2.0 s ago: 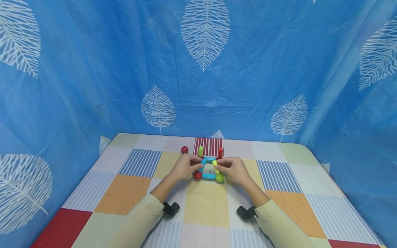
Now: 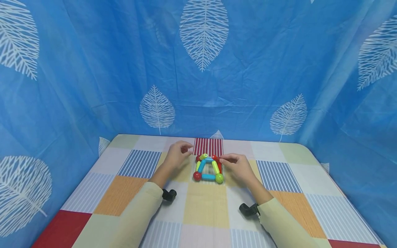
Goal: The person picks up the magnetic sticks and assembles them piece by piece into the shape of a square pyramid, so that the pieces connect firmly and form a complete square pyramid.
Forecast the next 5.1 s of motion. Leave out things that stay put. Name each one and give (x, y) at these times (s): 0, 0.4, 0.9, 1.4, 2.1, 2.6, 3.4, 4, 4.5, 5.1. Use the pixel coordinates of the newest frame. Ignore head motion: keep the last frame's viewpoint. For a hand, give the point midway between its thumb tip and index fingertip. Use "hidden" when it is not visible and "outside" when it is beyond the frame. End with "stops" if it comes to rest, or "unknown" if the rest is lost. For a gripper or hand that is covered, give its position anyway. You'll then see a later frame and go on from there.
red magnetic ball: (184, 150) (184, 150) (184, 149) (184, 150) (184, 150) (184, 150) (184, 150) (194, 152) (202, 153) (206, 155)
left hand: (193, 150) (188, 148) (188, 148) (187, 149) (187, 150) (187, 150) (187, 150) (197, 152) (204, 153) (209, 156)
right hand: (221, 160) (222, 168) (221, 176) stops

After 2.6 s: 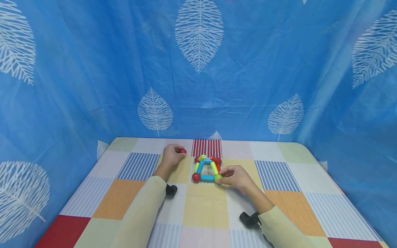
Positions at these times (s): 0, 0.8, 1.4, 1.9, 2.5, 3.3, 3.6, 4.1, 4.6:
red magnetic ball: (182, 152) (182, 152) (192, 153) (200, 154) (204, 156) (207, 158) stops
left hand: (185, 152) (185, 152) (195, 153) (202, 154) (207, 156) (211, 159) (211, 159) (203, 164) (199, 171)
right hand: (219, 180) (219, 179) (219, 179) (219, 179) (219, 179) (218, 175) (217, 175) (217, 168) (215, 167)

